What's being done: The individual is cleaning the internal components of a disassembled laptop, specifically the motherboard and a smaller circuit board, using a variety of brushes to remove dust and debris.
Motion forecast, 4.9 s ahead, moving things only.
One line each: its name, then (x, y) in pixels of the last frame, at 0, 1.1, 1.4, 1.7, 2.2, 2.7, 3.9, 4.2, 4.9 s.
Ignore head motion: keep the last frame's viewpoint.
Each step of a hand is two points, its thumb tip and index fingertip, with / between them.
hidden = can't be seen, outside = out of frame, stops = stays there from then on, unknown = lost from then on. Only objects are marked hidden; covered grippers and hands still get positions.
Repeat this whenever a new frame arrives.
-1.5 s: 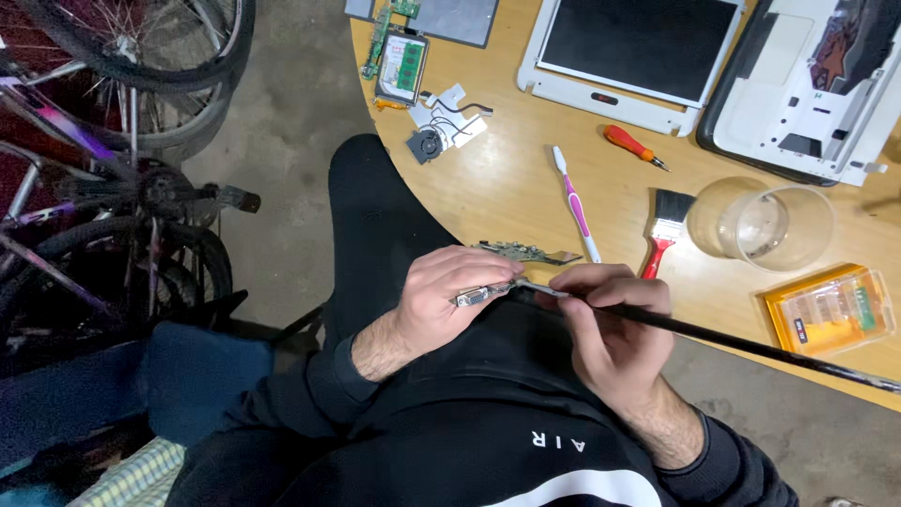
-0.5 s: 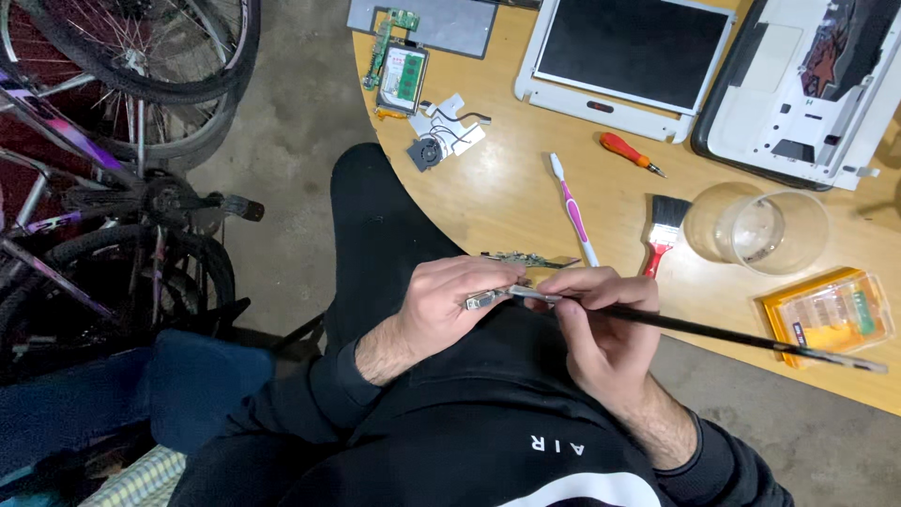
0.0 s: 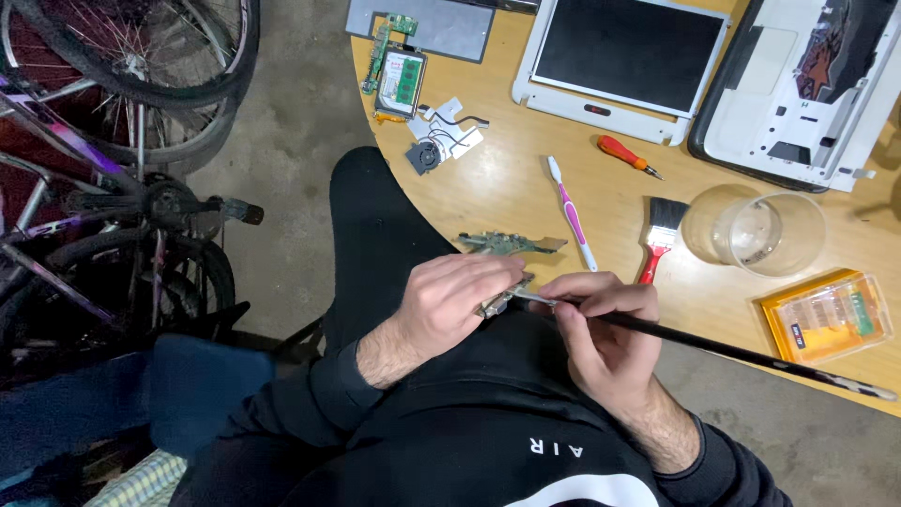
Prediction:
green laptop motherboard: (510, 268) (535, 206) (511, 224) (484, 226) (499, 236) (492, 233) (498, 230) (492, 228) (499, 234)
long thin black paintbrush: (704, 345) (663, 343) (661, 358) (717, 374) (709, 375) (705, 356) (714, 368) (710, 353) (721, 361)
left hand: (516, 285)/(525, 276) (517, 285)/(523, 246) (545, 272)/(556, 241) (528, 285)/(533, 251) (534, 284)/(544, 259) (538, 291)/(542, 265) (529, 292)/(541, 250) (530, 294)/(540, 252) (536, 301)/(547, 263)
right hand: (555, 307)/(585, 312) (566, 263)/(559, 255) (575, 262)/(546, 263) (607, 312)/(617, 304) (573, 307)/(616, 318) (575, 311)/(615, 313) (581, 319)/(616, 325) (575, 315)/(614, 320) (598, 310)/(636, 316)

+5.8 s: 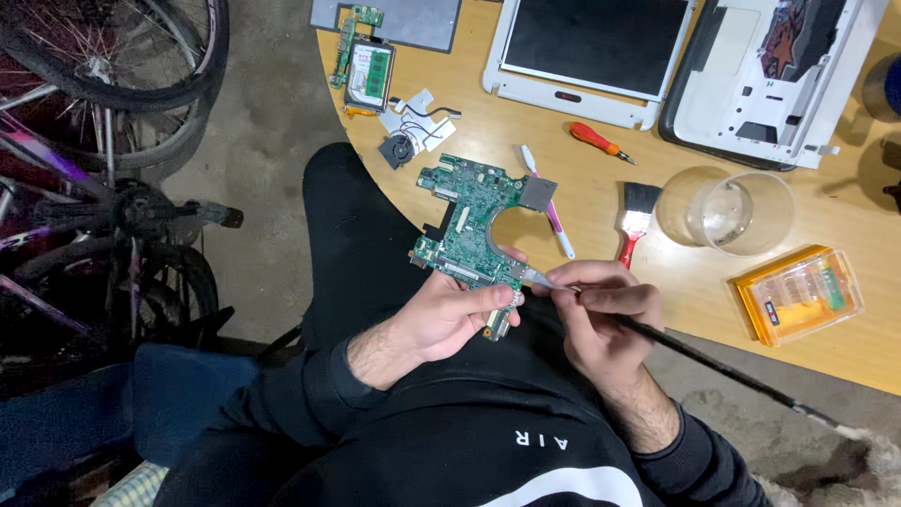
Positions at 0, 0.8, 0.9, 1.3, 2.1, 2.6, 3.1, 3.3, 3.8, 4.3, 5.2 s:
green laptop motherboard: (472, 230) (478, 237) (477, 236) (476, 233) (469, 226) (448, 212) (430, 204) (449, 211) (474, 241) (490, 242) (431, 260)
long thin black paintbrush: (683, 349) (685, 334) (689, 349) (683, 341) (677, 358) (662, 286) (558, 173) (542, 181) stops
pink and white toothbrush: (552, 214) (552, 214) (552, 214) (552, 214) (552, 214) (552, 214) (552, 214) (518, 200) (477, 249) hidden (460, 223)
left hand: (510, 297)/(520, 259) (494, 289)/(514, 259) (495, 289)/(514, 258) (508, 298)/(522, 259) (502, 283)/(514, 246) (498, 281)/(502, 232) (475, 267)/(480, 231) (490, 284)/(497, 250) (488, 290)/(509, 256) (438, 272)/(449, 272) (425, 248)/(434, 247)
right hand: (553, 293)/(590, 298) (570, 294)/(602, 300) (571, 299)/(605, 306) (562, 295)/(595, 303) (542, 311)/(575, 318) (557, 297)/(583, 292) (565, 210)/(576, 192) (545, 217)/(552, 205) (550, 247)/(567, 205) (553, 244)/(566, 244) (493, 227)/(510, 218)

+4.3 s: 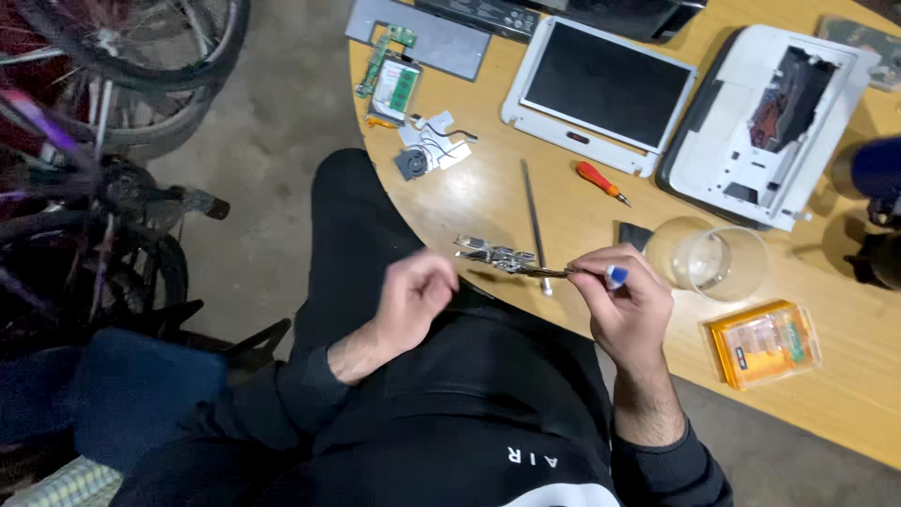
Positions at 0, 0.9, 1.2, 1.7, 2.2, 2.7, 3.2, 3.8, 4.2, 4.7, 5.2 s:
green laptop motherboard: (507, 259) (451, 269) (446, 269) (483, 276) (511, 283) (503, 294) (506, 307) (455, 325) (466, 331) (465, 324) (460, 322)
long thin black paintbrush: (535, 225) (535, 225) (485, 192) (615, 194) (607, 202) stops
pink and white toothbrush: hidden (523, 233) (499, 212) (626, 201) (694, 171) (623, 230) (600, 242) (534, 278) (539, 281) (552, 284) (591, 274)
left hand: (454, 282)/(461, 283) (448, 257)/(455, 257) (438, 259)/(445, 259) (484, 264)/(488, 267) (519, 285)/(523, 282) (513, 299)/(512, 287) (509, 315)/(508, 300) (486, 328)/(481, 317) (513, 330)/(483, 318) (510, 321)/(470, 298) (498, 301)/(492, 317)
right hand: (567, 267)/(578, 268) (501, 246)/(516, 240) (497, 238)/(509, 243) (600, 219)/(612, 225) (571, 275)/(562, 255) (576, 298)/(557, 283) (584, 300)/(567, 298) (534, 315)/(519, 311) (545, 320)/(530, 318) (540, 321)/(523, 319) (536, 311)/(535, 304)

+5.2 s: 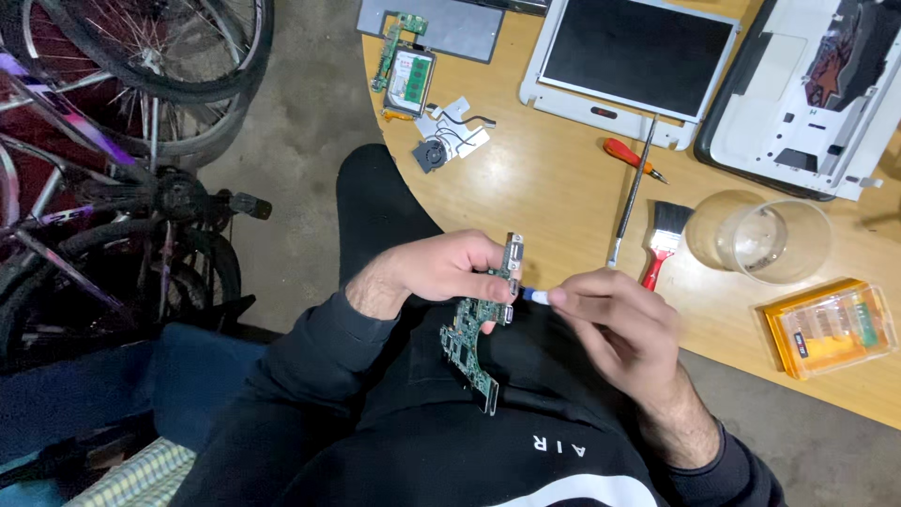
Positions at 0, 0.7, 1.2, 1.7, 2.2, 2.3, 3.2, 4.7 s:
green laptop motherboard: (476, 320) (478, 316) (478, 312) (476, 330) (468, 339) (464, 334) (463, 341) (465, 329)
pink and white toothbrush: (546, 297) (567, 289) (577, 276) (556, 283) (546, 293) (543, 319) (540, 294) (537, 304)
left hand: (513, 298)/(509, 314) (521, 270)/(491, 287) (540, 253)/(503, 277) (535, 256)/(504, 292) (526, 267)/(497, 299) (521, 266)/(496, 302) (520, 267)/(491, 301) (520, 249)/(495, 289)
right hand: (553, 307)/(551, 301) (569, 294)/(569, 283) (575, 287)/(576, 268) (559, 296)/(559, 285) (550, 305)/(554, 306) (546, 321)/(541, 316) (541, 303)/(543, 295) (533, 312)/(535, 300)

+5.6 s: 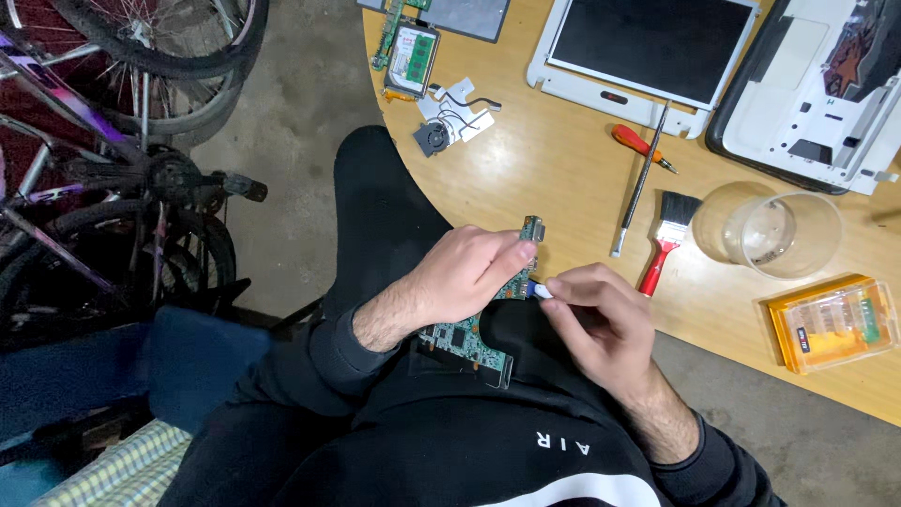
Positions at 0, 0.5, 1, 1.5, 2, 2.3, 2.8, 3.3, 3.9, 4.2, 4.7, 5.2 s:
green laptop motherboard: (472, 321) (474, 321) (475, 322) (477, 321) (476, 317) (478, 318) (480, 319) (482, 328) (496, 238) (523, 252) (536, 256) (513, 244)
pink and white toothbrush: (545, 292) (541, 294) (546, 300) (548, 290) (547, 297) (558, 292) (571, 307) (586, 276) (600, 283) (612, 267) (617, 260) (643, 216)
left hand: (530, 238)/(507, 280) (531, 237)/(503, 278) (536, 242)/(509, 282) (538, 240)/(510, 278) (531, 238)/(501, 275) (537, 239)/(506, 276) (541, 247)/(508, 280) (543, 246)/(519, 286) (478, 178)/(498, 174) (498, 210)/(478, 230) (508, 245)/(494, 250) (477, 229)/(483, 216)
right hand: (542, 299)/(547, 287) (539, 303)/(539, 295) (541, 304)/(543, 296) (544, 297)/(547, 287) (539, 302)/(546, 301) (548, 297)/(551, 286) (552, 306)/(552, 299) (558, 282)/(564, 268) (549, 281)/(569, 255) (595, 240)/(594, 248) (596, 249)/(602, 241) (628, 226)/(629, 208)

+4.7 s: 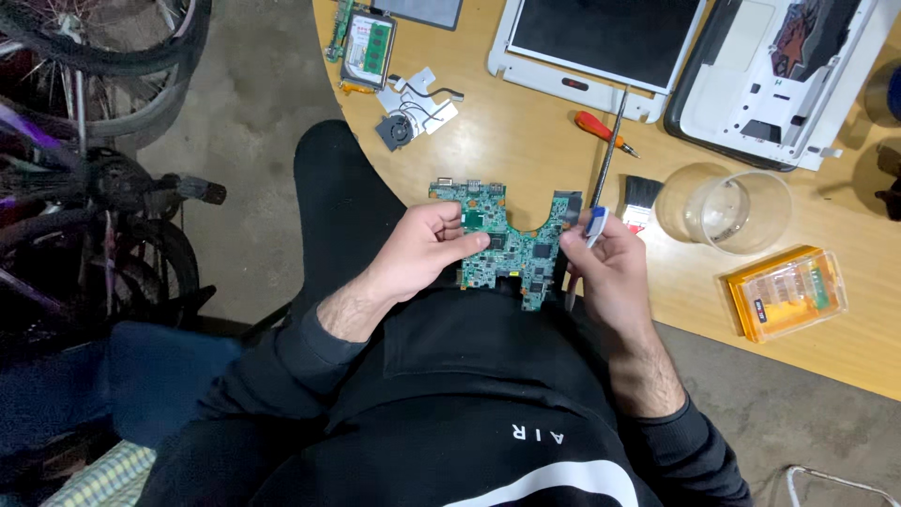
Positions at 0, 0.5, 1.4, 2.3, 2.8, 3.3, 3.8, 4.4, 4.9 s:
green laptop motherboard: (507, 245) (483, 234) (500, 248) (499, 252) (495, 252) (502, 258) (495, 244) (500, 270) (495, 249)
pink and white toothbrush: (586, 246) (605, 203) (606, 211) stops
wide red-handled paintbrush: (633, 225) (633, 225) (653, 226) (568, 247) (546, 276) (567, 246) (545, 285) (546, 260) (697, 210)
left hand: (478, 236)/(464, 242) (446, 220)/(452, 207) (471, 219)/(489, 205) (473, 220)/(498, 211) (473, 220)/(501, 220) (464, 226)/(483, 229) (465, 222)/(487, 230) (462, 228)/(486, 229) (458, 218)/(454, 201)
right hand: (565, 235)/(571, 226) (595, 210)/(595, 192) (665, 260)/(682, 248) (573, 251)/(596, 287) (549, 291)/(597, 302) (571, 256)/(605, 286) (549, 289)/(589, 326) (548, 265)/(582, 300) (713, 273)/(706, 251)

